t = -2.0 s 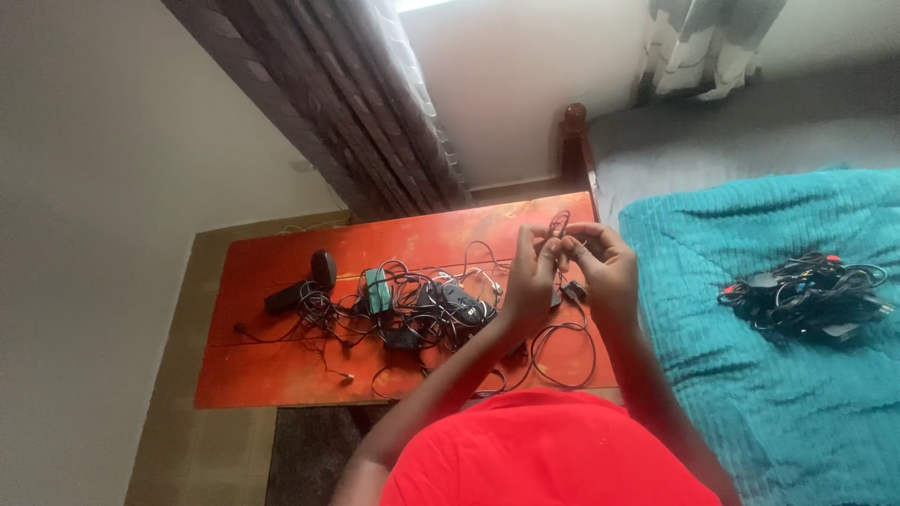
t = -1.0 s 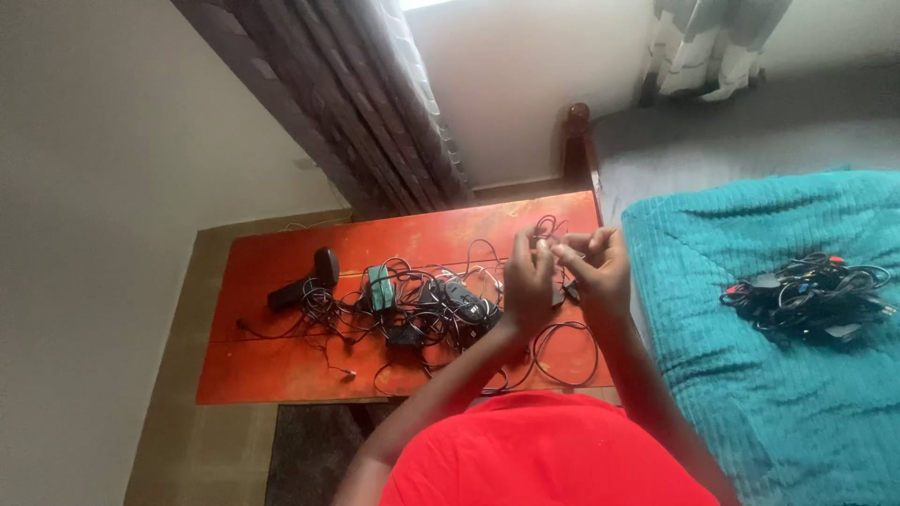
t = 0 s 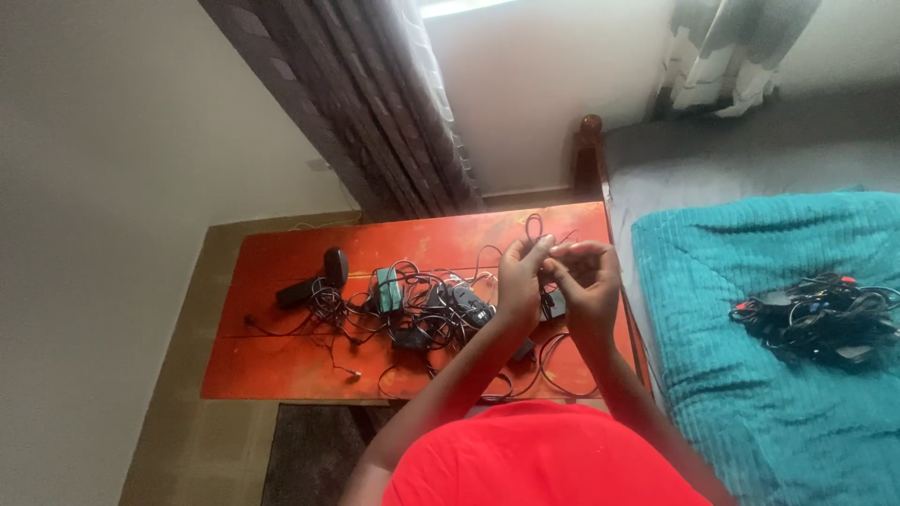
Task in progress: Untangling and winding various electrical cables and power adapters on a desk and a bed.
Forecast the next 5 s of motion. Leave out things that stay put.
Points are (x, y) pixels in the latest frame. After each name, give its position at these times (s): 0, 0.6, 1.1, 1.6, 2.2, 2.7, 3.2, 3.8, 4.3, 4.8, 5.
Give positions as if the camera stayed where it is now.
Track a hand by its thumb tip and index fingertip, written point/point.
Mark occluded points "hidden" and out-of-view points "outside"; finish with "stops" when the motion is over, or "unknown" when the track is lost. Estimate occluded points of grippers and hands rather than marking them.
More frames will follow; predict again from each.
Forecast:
thin black coiled cable: (537, 245) (535, 247) (542, 262) (560, 259) (562, 255) (557, 265) (559, 264) (589, 265) (603, 274) (739, 327) (790, 335)
left hand: (546, 238)/(550, 242) (541, 240)/(540, 248) (544, 259)/(541, 269) (564, 259)/(559, 265) (572, 270)/(564, 252) (555, 268)/(553, 278) (558, 274)/(555, 285) (568, 283)/(573, 309) (596, 293)/(589, 297) (667, 342)/(668, 314) (642, 322)/(638, 316)
right hand: (554, 263)/(572, 251) (553, 269)/(549, 260) (558, 274)/(557, 269) (570, 267)/(570, 262) (578, 258)/(571, 249) (592, 260)/(581, 256) (609, 234)/(605, 232) (623, 236)/(606, 228) (634, 268)/(634, 254) (737, 318)/(732, 316) (787, 323)/(783, 336)

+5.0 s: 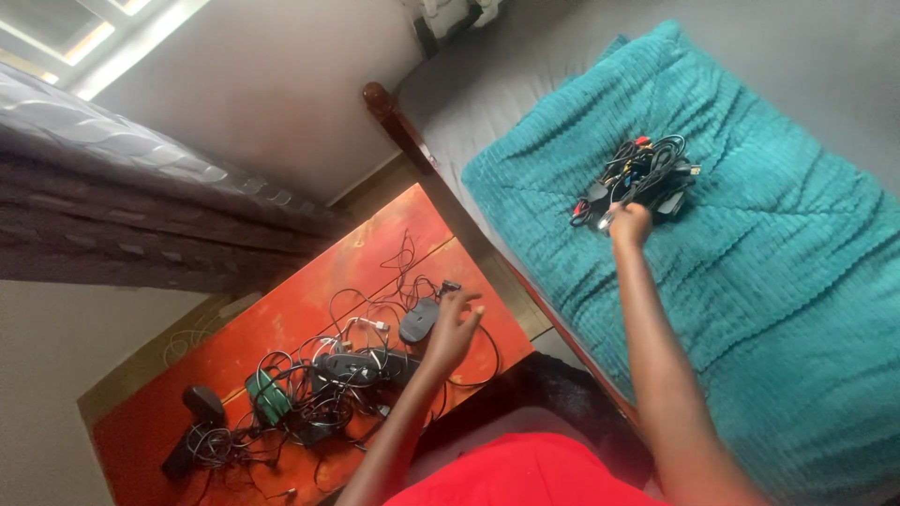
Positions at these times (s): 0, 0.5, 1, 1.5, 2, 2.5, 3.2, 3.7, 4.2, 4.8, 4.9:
thin black coiled cable: (619, 211) (635, 179) hidden hidden hidden hidden hidden hidden hidden hidden hidden
black laptop power adapter with cord: (180, 458) (180, 458) (180, 458) (180, 458) (180, 458) (180, 458) (180, 458) (203, 388) (145, 392) (164, 312) (163, 309)
left hand: (480, 307)/(480, 296) (448, 317)/(451, 313) (418, 298)/(415, 287) (390, 333)/(381, 318) (372, 348)/(357, 347) (332, 345)/(335, 343) (292, 359)/(281, 354) (286, 390)/(287, 383) (273, 395)/(256, 405) (185, 463)/(205, 436) (135, 488)/(147, 457)
right hand: (612, 202)/(615, 214) (628, 175)/(646, 169) (440, 242)/(444, 227) (365, 314)/(369, 321) (355, 332)/(360, 326) (301, 339)/(306, 327) (242, 361)/(243, 359) (251, 355)/(237, 355) (153, 386)/(159, 385) (125, 254)/(125, 260) (159, 231)/(156, 235)

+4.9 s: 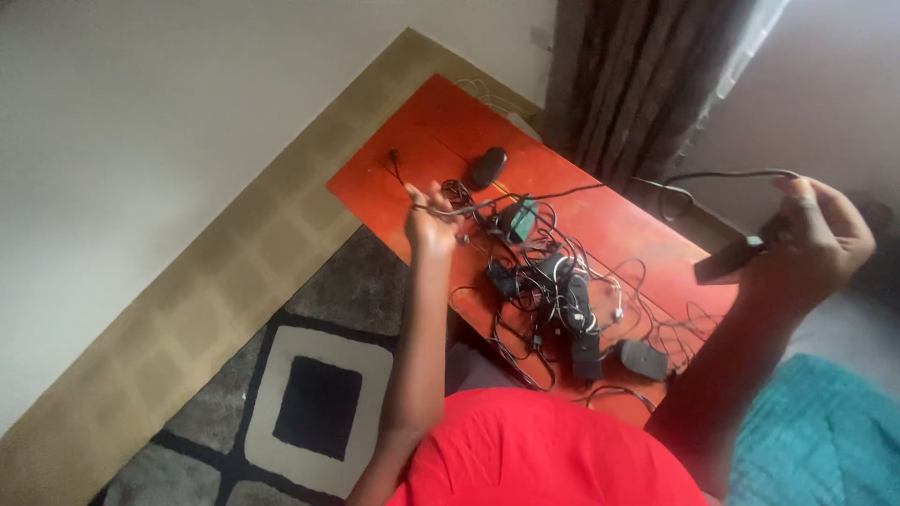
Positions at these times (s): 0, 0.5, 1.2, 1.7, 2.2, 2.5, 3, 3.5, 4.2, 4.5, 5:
black laptop power adapter with cord: (731, 259) (863, 422) outside outside outside (732, 470) (752, 318) (715, 252) (752, 436) (725, 443) (726, 252)
left hand: (406, 188)/(435, 187) (299, 88)/(327, 80) (596, 132)/(601, 98) (791, 493)/(873, 430) (771, 473)/(808, 485) (770, 400)/(848, 434) (694, 182)/(810, 191) (644, 148)/(654, 129) (725, 325)/(730, 340) (691, 333)/(698, 352) (644, 174)/(661, 176)
right hand: (795, 191)/(783, 186) outside outside outside outside outside outside/(844, 364) (795, 380)/(709, 361) outside/(899, 331) (899, 235)/(847, 279) (767, 307)/(708, 318)

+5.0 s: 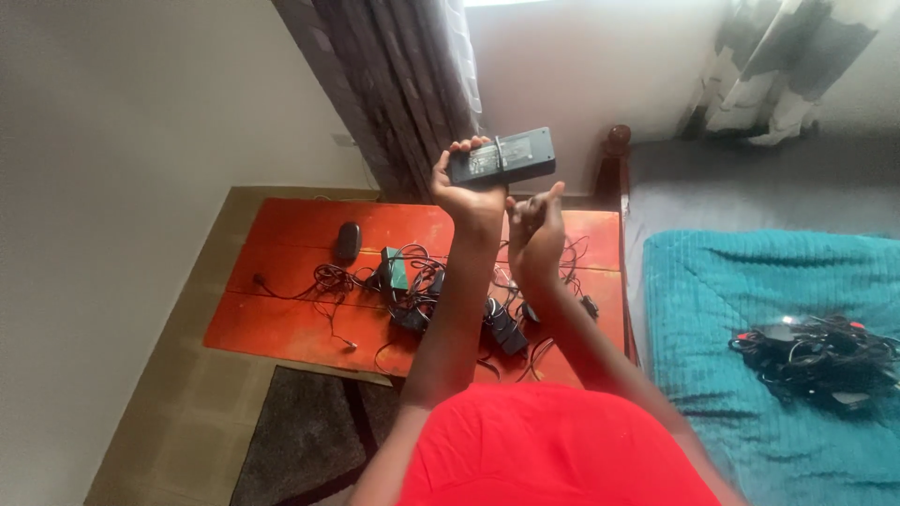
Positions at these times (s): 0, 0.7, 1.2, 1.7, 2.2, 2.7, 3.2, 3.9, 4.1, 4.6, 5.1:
black laptop power adapter with cord: (502, 157) (500, 206) (516, 239) (535, 241) (463, 168) (499, 213) (526, 234) (444, 180) (450, 188) (410, 216) (465, 192)
left hand: (445, 152)/(454, 147) (476, 179)/(495, 183) (493, 204)/(506, 219) (454, 192)/(466, 213) (406, 164)/(418, 157) (455, 183)/(477, 188) (474, 191)/(493, 205) (387, 176)/(394, 177) (389, 179)/(394, 181) (337, 207)/(343, 211) (396, 183)/(408, 186)
right hand: (566, 187)/(543, 216) (545, 182)/(539, 212) (663, 69)/(631, 111) (529, 127)/(515, 156) (531, 213)/(519, 243) (594, 130)/(597, 135) (550, 101)/(567, 113) (529, 200)/(509, 203) (562, 193)/(521, 192) (578, 225)/(572, 229) (603, 222)/(543, 237)

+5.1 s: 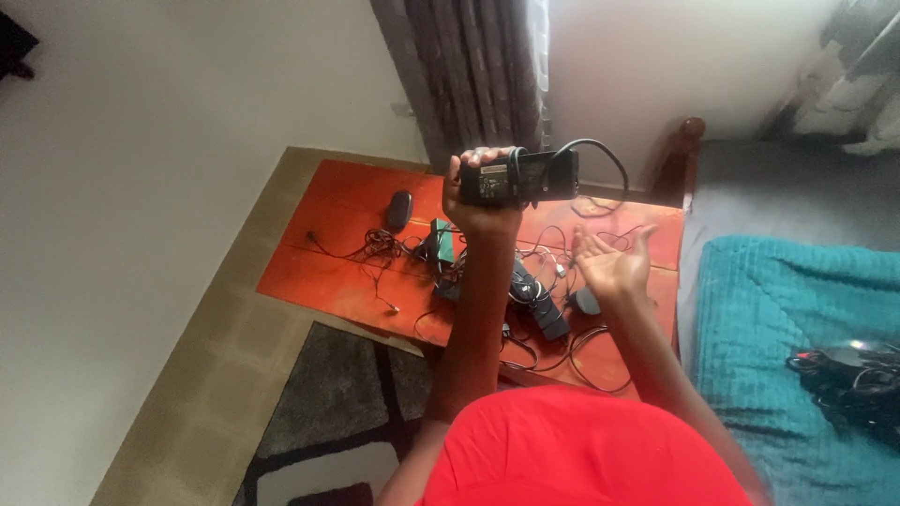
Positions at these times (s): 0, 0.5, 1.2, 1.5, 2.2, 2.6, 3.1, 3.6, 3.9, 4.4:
black laptop power adapter with cord: (519, 179) (544, 187) (601, 220) (579, 181) (568, 182) (549, 174) (495, 171) (543, 218) (565, 226) (570, 236)
left hand: (448, 161)/(460, 165) (478, 160)/(488, 168) (534, 163)/(542, 175) (511, 149)/(524, 160) (498, 157)/(510, 160) (470, 153)/(492, 152) (431, 152)/(460, 151) (494, 174)/(522, 192) (519, 180)/(543, 204) (506, 174)/(525, 204)
right hand: (658, 225)/(588, 233) (662, 179)/(661, 141) (657, 115)/(648, 125) (602, 185)/(600, 161) (574, 210)/(568, 200) (577, 227)/(558, 191) (540, 274)/(539, 282) (695, 101)/(650, 146) (661, 60)/(628, 106) (618, 112)/(602, 154)

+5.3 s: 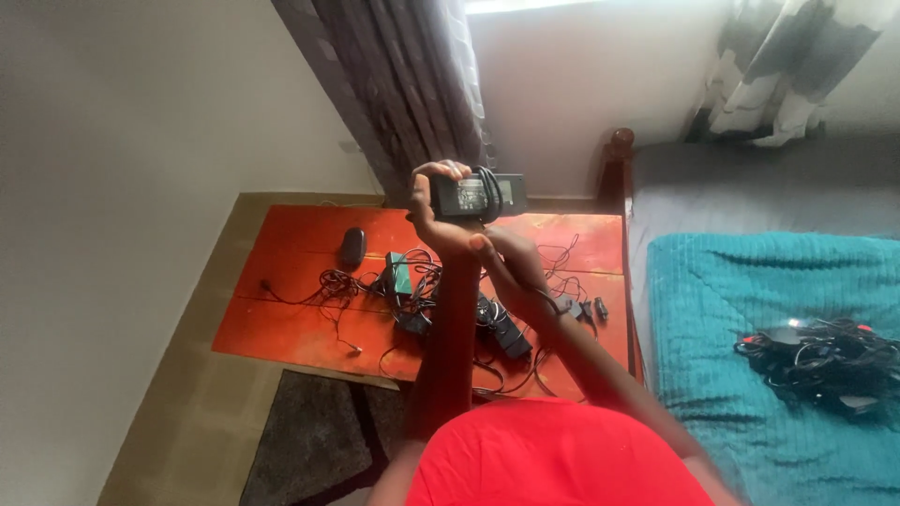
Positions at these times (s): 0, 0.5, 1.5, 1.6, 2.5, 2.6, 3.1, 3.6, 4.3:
black laptop power adapter with cord: (478, 194) (484, 213) (515, 267) (503, 261) (434, 196) (440, 196) (485, 230) (519, 257) (467, 235)
left hand: (414, 186)/(441, 175) (467, 195)/(478, 195) (453, 224)/(475, 244) (436, 218)/(447, 239) (368, 192)/(383, 187) (368, 193)/(390, 188) (430, 199)/(463, 211) (462, 211)/(482, 233) (384, 186)/(391, 208)
right hand: (479, 240)/(470, 247) (480, 254)/(489, 265) (518, 140)/(526, 175) (506, 142)/(512, 179) (472, 274)/(467, 289) (459, 281)/(459, 290) (549, 169)/(535, 203) (546, 119)/(538, 158) (528, 207)/(496, 214)

